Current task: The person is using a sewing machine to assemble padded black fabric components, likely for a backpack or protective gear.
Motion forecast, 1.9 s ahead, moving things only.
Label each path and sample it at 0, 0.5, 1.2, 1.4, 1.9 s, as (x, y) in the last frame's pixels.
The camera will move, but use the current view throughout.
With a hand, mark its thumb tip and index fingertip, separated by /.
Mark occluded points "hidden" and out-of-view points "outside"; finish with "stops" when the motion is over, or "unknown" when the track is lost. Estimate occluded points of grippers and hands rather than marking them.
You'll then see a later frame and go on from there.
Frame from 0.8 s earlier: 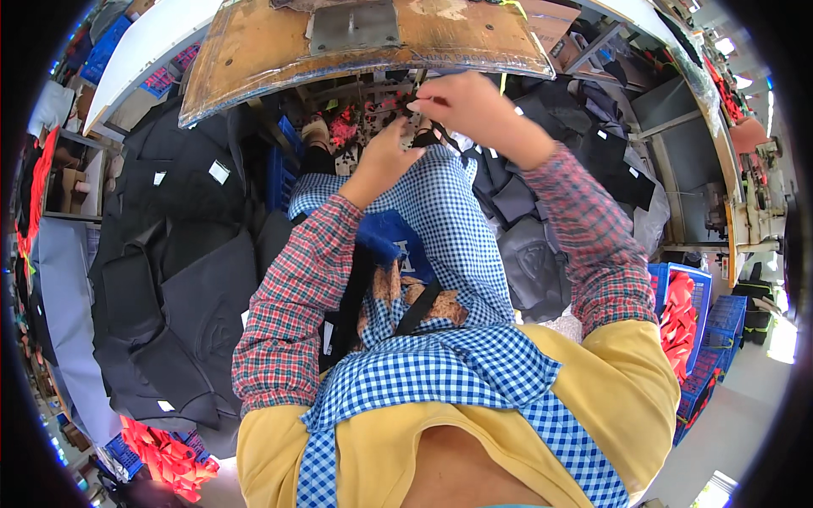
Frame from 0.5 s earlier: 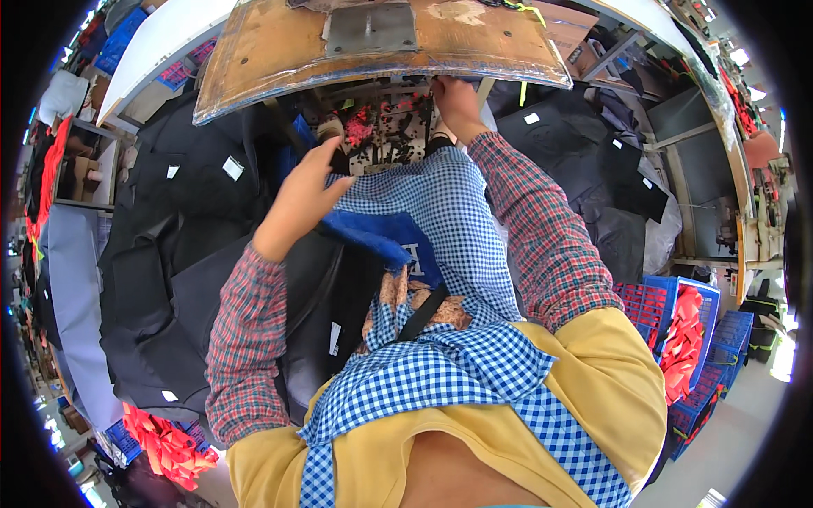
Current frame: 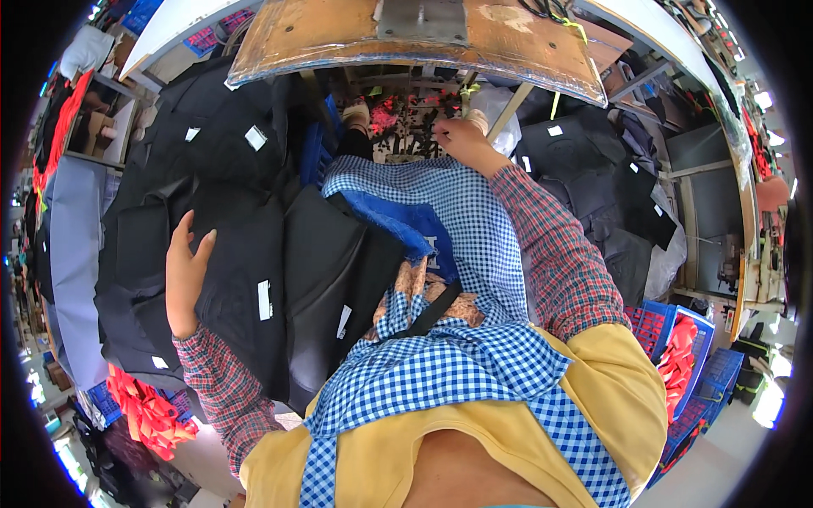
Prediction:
black padded fabric panel with white label: (238, 290) (240, 279) (286, 266) (315, 252) (306, 230)
left hand: (211, 235)/(192, 211) (213, 267)/(182, 266) (190, 222)/(198, 241) (248, 182)/(244, 204) (107, 364)/(99, 341)
right hand: (437, 136)/(436, 132) (469, 145)/(466, 138) (378, 181)/(372, 165) (362, 192)/(365, 135) (335, 259)/(322, 197)

